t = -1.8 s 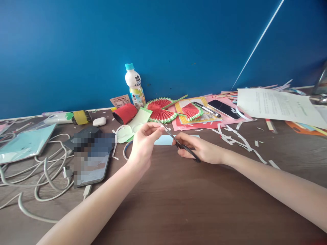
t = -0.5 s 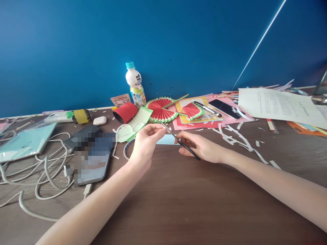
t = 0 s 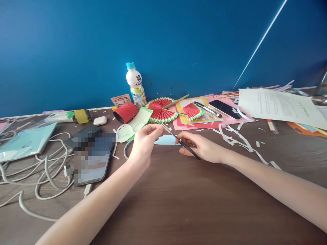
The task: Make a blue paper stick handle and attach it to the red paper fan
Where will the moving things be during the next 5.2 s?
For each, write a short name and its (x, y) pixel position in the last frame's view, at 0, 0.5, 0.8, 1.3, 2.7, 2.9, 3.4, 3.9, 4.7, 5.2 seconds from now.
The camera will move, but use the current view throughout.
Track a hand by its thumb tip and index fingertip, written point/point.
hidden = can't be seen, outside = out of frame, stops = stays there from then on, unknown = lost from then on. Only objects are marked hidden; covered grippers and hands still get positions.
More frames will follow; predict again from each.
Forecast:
black-handled scissors: (182, 143) (182, 143) (181, 143) (181, 143) (183, 143) (184, 143) (185, 143) (189, 138) (210, 118) (213, 122)
short strip of white double-sided tape: (167, 129) (166, 129) (166, 129) (166, 129) (166, 130) (166, 130) (167, 129) (158, 120) (168, 130) (172, 135)
left hand: (165, 128)/(165, 132) (164, 128)/(163, 131) (165, 127)/(163, 131) (164, 128)/(163, 131) (164, 129)/(162, 133) (164, 128)/(162, 133) (164, 128)/(162, 129) (157, 118)/(154, 122) (165, 130)/(166, 131) (170, 133)/(170, 137)
right hand: (177, 151)/(179, 146) (178, 152)/(179, 146) (178, 152)/(178, 147) (178, 152)/(179, 147) (179, 151)/(179, 148) (180, 150)/(179, 147) (180, 152)/(178, 140) (185, 145)/(182, 133) (214, 120)/(210, 116) (211, 125)/(207, 118)

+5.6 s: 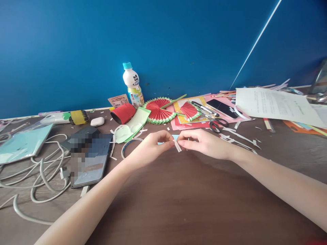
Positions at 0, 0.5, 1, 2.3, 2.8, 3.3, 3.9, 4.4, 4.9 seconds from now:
short strip of white double-sided tape: (177, 146) (179, 147) (177, 146) (181, 155) (182, 155) (183, 156) (181, 157) (185, 152) (173, 133)
narrow sliver of white double-sided tape: hidden hidden hidden (177, 157) (178, 157) (178, 158) (177, 165) (170, 144) (164, 127)
left hand: (175, 142)/(175, 147) (172, 143)/(173, 147) (172, 144)/(174, 149) (176, 152)/(176, 157) (176, 152)/(176, 157) (176, 153)/(176, 158) (176, 160)/(176, 164) (169, 144)/(172, 144) (168, 136)/(163, 131)
right hand: (179, 144)/(180, 150) (179, 145)/(182, 152) (179, 145)/(180, 151) (183, 153)/(182, 160) (181, 152)/(184, 159) (185, 155)/(185, 160) (188, 160)/(190, 163) (184, 151)/(187, 156) (181, 142)/(169, 137)

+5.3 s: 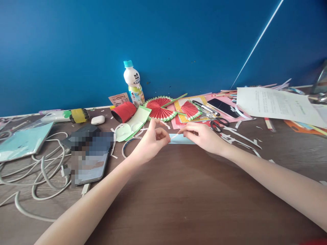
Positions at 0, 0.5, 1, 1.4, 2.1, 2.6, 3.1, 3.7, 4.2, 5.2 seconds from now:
folded light blue paper strip: (177, 139) (175, 138) (180, 142) (181, 143) (188, 150) stops
short strip of white double-sided tape: (177, 135) (175, 141) hidden hidden (175, 151) (173, 153) (172, 153) (172, 153) (172, 153) hidden
narrow sliver of white double-sided tape: (165, 124) (163, 125) (169, 134) (170, 134) (171, 137) (171, 138) stops
left hand: (170, 140)/(165, 129) (166, 139)/(163, 128) (168, 150)/(170, 137) (169, 152)/(171, 139) (171, 155)/(172, 141) (166, 153)/(171, 142) (167, 153)/(170, 143) (168, 154)/(170, 144) stops
right hand: (184, 134)/(177, 137) (179, 140)/(181, 144) (185, 134)/(189, 137) (189, 145)/(188, 139) (178, 147)/(181, 151) (176, 148)/(179, 152) stops

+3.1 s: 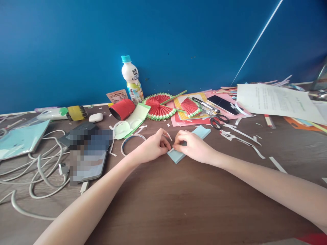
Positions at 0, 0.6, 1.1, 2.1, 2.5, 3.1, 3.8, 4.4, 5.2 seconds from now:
folded light blue paper strip: (188, 145) (188, 145) (188, 145) (188, 145) (188, 145) (188, 145) (187, 145) (186, 151) (190, 155)
short strip of white double-sided tape: (172, 150) (172, 151) (171, 151) hidden hidden hidden (181, 132) (179, 143) (174, 151)
left hand: (166, 150)/(169, 140) (167, 151)/(170, 142) (169, 152)/(171, 141) (169, 152)/(170, 141) (169, 152)/(170, 142) (168, 153)/(172, 140) (168, 152)/(171, 138) (168, 152)/(168, 149) (170, 155)/(169, 152)
right hand: (175, 146)/(178, 151) (175, 146)/(178, 151) (175, 146)/(178, 151) (174, 147)/(179, 150) (174, 147)/(180, 149) (179, 139)/(176, 141) (185, 132)/(187, 136) (181, 143)/(185, 145) (179, 149)/(186, 151)

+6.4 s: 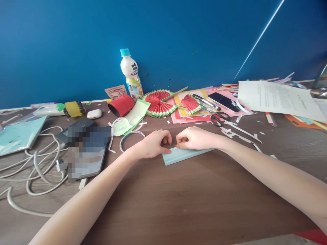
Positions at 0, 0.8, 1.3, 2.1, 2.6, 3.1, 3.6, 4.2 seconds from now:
folded light blue paper strip: (190, 152) (190, 152) (190, 152) (190, 152) (190, 152) (190, 152) (188, 147) (187, 146)
thin white tape roll: (133, 142) (133, 142) (133, 142) (133, 142) (133, 142) (133, 142) (137, 138) (152, 135)
left hand: (170, 153)/(169, 145) (170, 153)/(175, 149) (170, 152)/(174, 149) (169, 152)/(175, 149) (169, 152)/(175, 150) (168, 148)/(173, 147) (148, 117)/(149, 117) (166, 132)/(162, 134)
right hand: (179, 147)/(185, 148) (180, 147)/(186, 148) (179, 147)/(188, 147) (182, 144)/(192, 145) (179, 146)/(192, 145) (184, 145)/(196, 144) (181, 141)/(195, 141) (179, 128)/(170, 118)

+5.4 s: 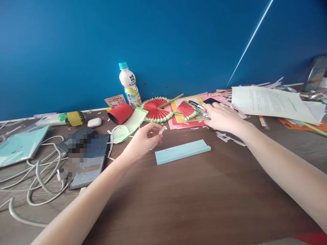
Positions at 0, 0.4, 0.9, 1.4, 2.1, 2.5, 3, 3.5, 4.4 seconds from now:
black-handled scissors: (206, 118) (210, 121) (196, 113) (195, 130) stops
thin white tape roll: (151, 140) (151, 139) (156, 138) (160, 136) (158, 138) (160, 143) (160, 145) (158, 146) (148, 142)
narrow sliver of white double-sided tape: (162, 130) (158, 124) (157, 121) (156, 117) (156, 118) (165, 120) (168, 119) (167, 124) hidden
left hand: (164, 136)/(164, 134) (160, 130)/(159, 127) (159, 129)/(159, 123) (161, 132)/(158, 119) (165, 134)/(159, 120) (167, 139)/(166, 121) (167, 140)/(167, 121) (168, 142)/(169, 123) (156, 140)/(158, 116)
right hand: (206, 121)/(203, 115) (215, 126)/(211, 119) (201, 122)/(194, 113) (197, 139)/(187, 134) (197, 141)/(185, 134) (196, 142)/(183, 135) (194, 138)/(184, 135) (194, 139)/(182, 135) (194, 140)/(186, 136)

